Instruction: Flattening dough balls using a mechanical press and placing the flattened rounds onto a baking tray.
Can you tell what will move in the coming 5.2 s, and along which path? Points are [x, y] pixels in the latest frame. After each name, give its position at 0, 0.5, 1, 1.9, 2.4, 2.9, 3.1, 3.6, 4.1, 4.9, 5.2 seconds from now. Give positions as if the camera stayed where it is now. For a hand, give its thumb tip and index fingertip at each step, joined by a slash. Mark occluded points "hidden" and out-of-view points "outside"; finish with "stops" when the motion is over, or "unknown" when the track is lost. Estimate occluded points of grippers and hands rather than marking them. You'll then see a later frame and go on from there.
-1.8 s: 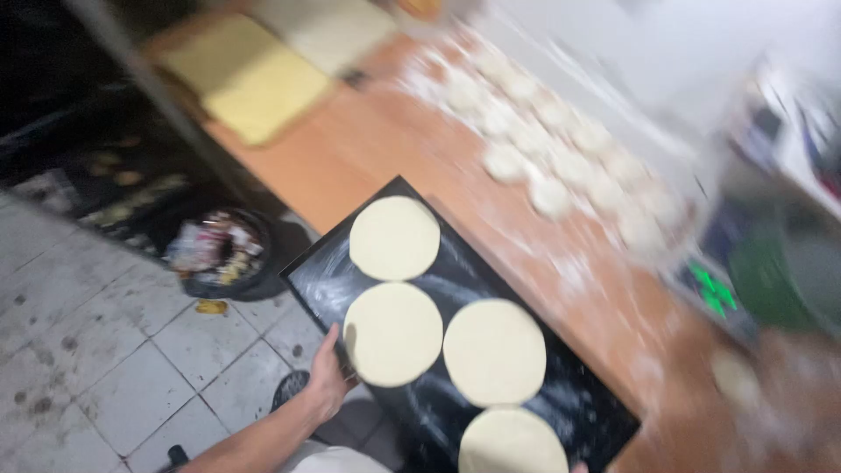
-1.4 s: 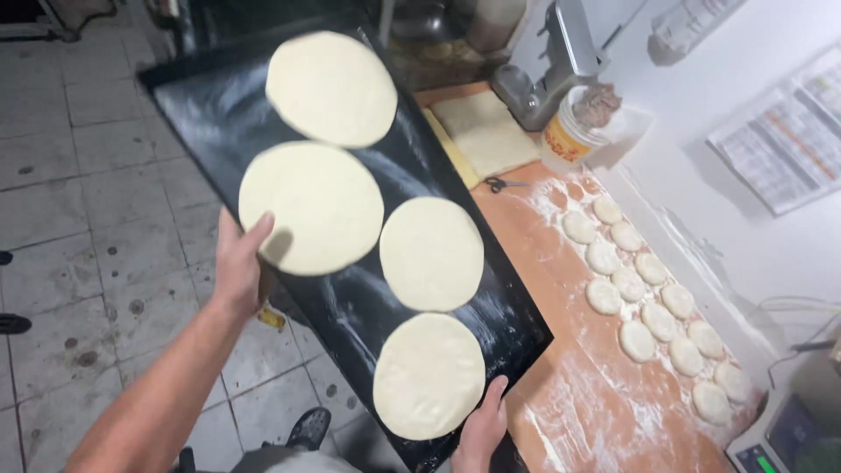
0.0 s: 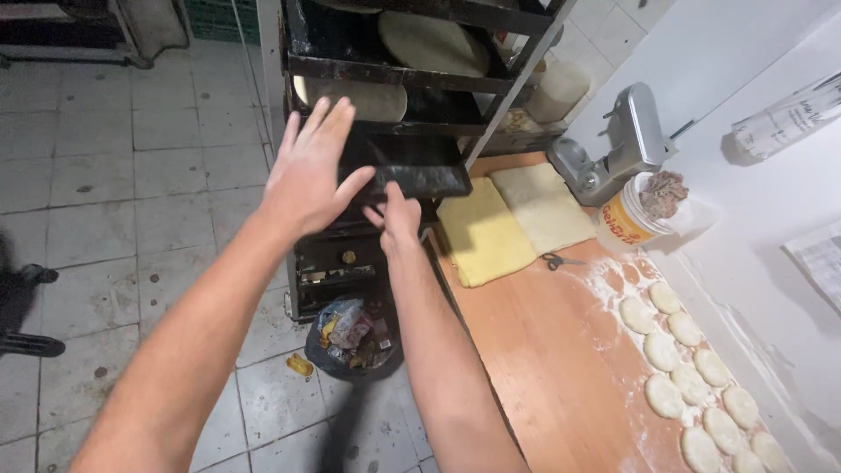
flour-streaked black baking tray: [401, 166] [423, 325] outside outside outside outside outside outside hidden hidden hidden
left hand: [360, 168]/[331, 108] [297, 280]/[330, 281] [488, 459]/outside outside outside outside unknown
right hand: [386, 184]/[377, 188] outside unknown

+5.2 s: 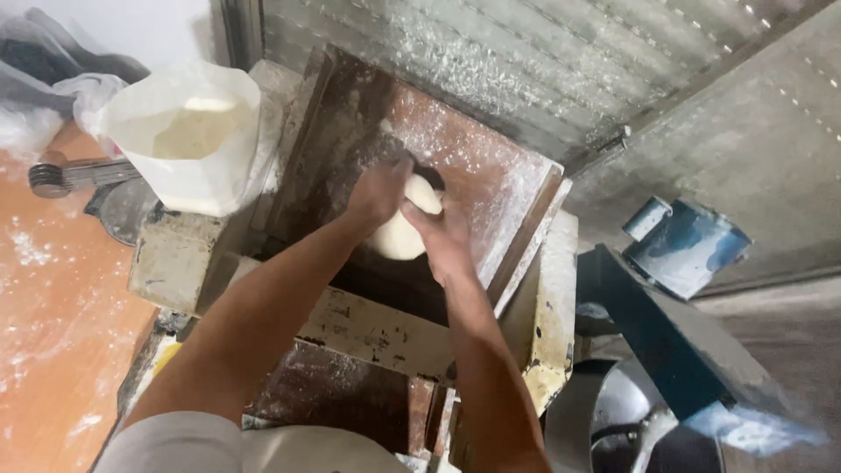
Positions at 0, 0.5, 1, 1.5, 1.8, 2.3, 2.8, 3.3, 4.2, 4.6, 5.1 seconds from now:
pale round piece of dough: [406, 218] [405, 210] [406, 229] [413, 219] [414, 220] [406, 231] [414, 225] [410, 230] [410, 240] [404, 244] [400, 217]
left hand: [401, 161]/[401, 183] [401, 167]/[401, 170] [406, 170]/[404, 198] [401, 167]/[407, 193] [413, 170]/[417, 182] [411, 170]/[408, 195] [399, 167]/[404, 203] [417, 184]/[411, 203] [405, 191]/[407, 190] [407, 187]/[412, 220] [388, 200]/[399, 228]
right hand: [413, 205]/[425, 198] [406, 208]/[411, 196] [410, 214]/[425, 200] [414, 218]/[420, 211] [413, 222]/[424, 209] [405, 227]/[416, 209] [413, 221]/[433, 207] [406, 232]/[415, 214] [402, 240]/[414, 212] [400, 244]/[413, 226] [405, 216]/[418, 208]

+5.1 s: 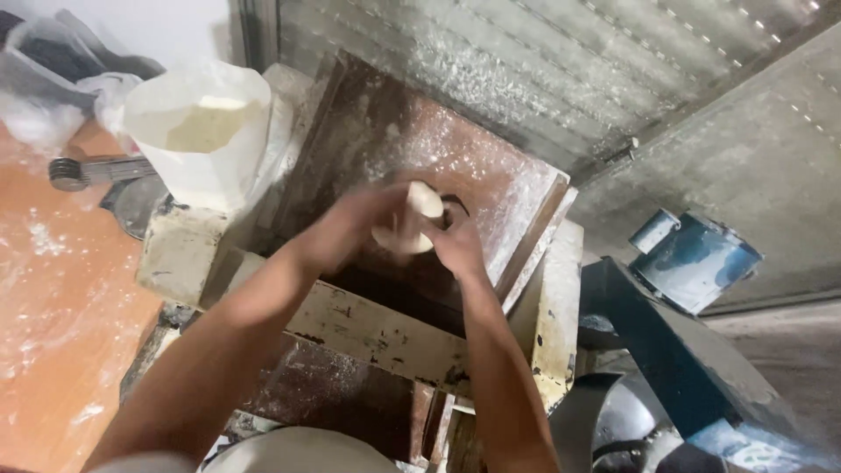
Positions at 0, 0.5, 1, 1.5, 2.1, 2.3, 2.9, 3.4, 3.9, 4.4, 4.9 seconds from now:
pale round piece of dough: [410, 218] [369, 277] [332, 353] [377, 346] [373, 267] [373, 267] [335, 414] [413, 238] [390, 295] [352, 406] [431, 213]
left hand: [401, 199]/[410, 227] [324, 305]/[350, 301] [281, 332]/[321, 326] [302, 369]/[304, 359] [308, 352]/[328, 360] [315, 323]/[339, 321] [257, 408]/[314, 382] [280, 347]/[306, 364] [306, 320]/[347, 320] [269, 414]/[342, 380] [281, 342]/[315, 334]
right hand: [416, 216]/[429, 209] [379, 423]/[367, 405] [378, 338]/[367, 323] [417, 319]/[405, 294] [381, 333]/[376, 319] [364, 417]/[356, 394] [383, 409]/[378, 379] [436, 214]/[440, 190] [383, 415]/[370, 401] [400, 405]/[384, 378] [456, 180]/[459, 168]

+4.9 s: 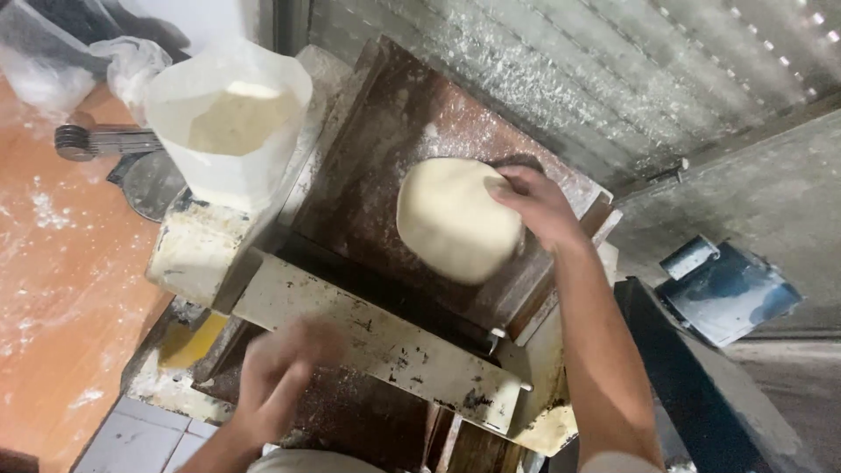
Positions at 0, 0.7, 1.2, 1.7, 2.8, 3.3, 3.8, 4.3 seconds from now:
pale round piece of dough: [459, 219] [397, 280] [348, 387] outside outside outside outside outside
left hand: [304, 361]/[336, 348] [367, 331]/[360, 318] [272, 368]/[321, 368] outside outside outside outside outside
right hand: [495, 191]/[497, 177] [380, 433]/[377, 410] [389, 401]/[379, 374] [176, 422]/[113, 436] outside outside outside outside

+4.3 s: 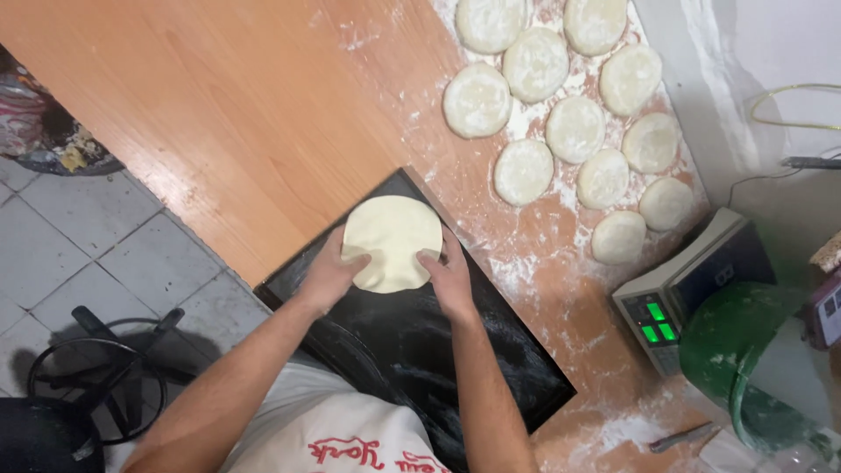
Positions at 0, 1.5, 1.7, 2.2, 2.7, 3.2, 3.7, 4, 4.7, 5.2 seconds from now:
left hand: [368, 254]/[358, 226] [364, 257]/[358, 231] [365, 259]/[357, 228] [368, 280]/[335, 225] [364, 287]/[348, 245] [370, 295]/[377, 277] [411, 274]/[429, 249] [435, 278]/[449, 241] stops
right hand: [419, 255]/[431, 223] [423, 257]/[437, 228] [421, 258]/[443, 228] [410, 274]/[442, 234] [381, 315]/[385, 283] [388, 312]/[394, 280] [429, 287]/[451, 253] [639, 339]/[666, 325] outside [627, 311]/[648, 297]

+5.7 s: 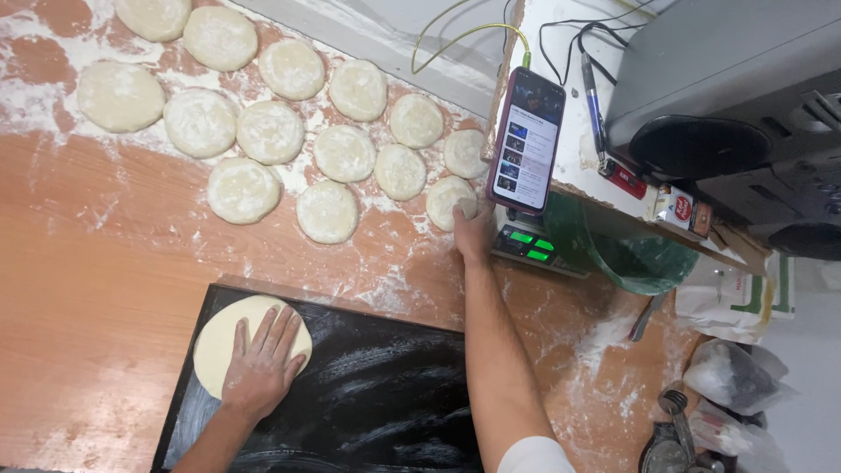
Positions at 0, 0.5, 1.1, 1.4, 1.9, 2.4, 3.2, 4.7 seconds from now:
floured dough ball: [451, 204] [438, 201] [504, 310] [586, 345] [598, 347] stops
floured dough ball: [327, 212] [327, 212] [327, 212] [327, 212] [350, 211] [504, 324] [566, 331] [566, 331]
floured dough ball: [243, 189] [243, 189] [243, 189] [243, 189] [243, 189] [243, 189] [241, 185] [572, 385]
floured dough ball: [399, 172] [399, 172] [399, 172] [399, 172] [399, 172] [399, 172] [398, 167] [622, 404]
left hand: [303, 356]/[296, 313] [300, 377]/[286, 334] [345, 344]/[342, 324] [336, 277]/[326, 263] [349, 206]/[331, 209] [490, 322]/[485, 300] [228, 191]/[200, 202] [569, 388]/[559, 357]
right hand: [456, 207]/[478, 200] [441, 198]/[459, 188] [524, 318]/[517, 294] [603, 347]/[600, 335] [511, 339]/[525, 335] [520, 322]/[508, 307] [421, 190]/[425, 191] [608, 407]/[635, 412]

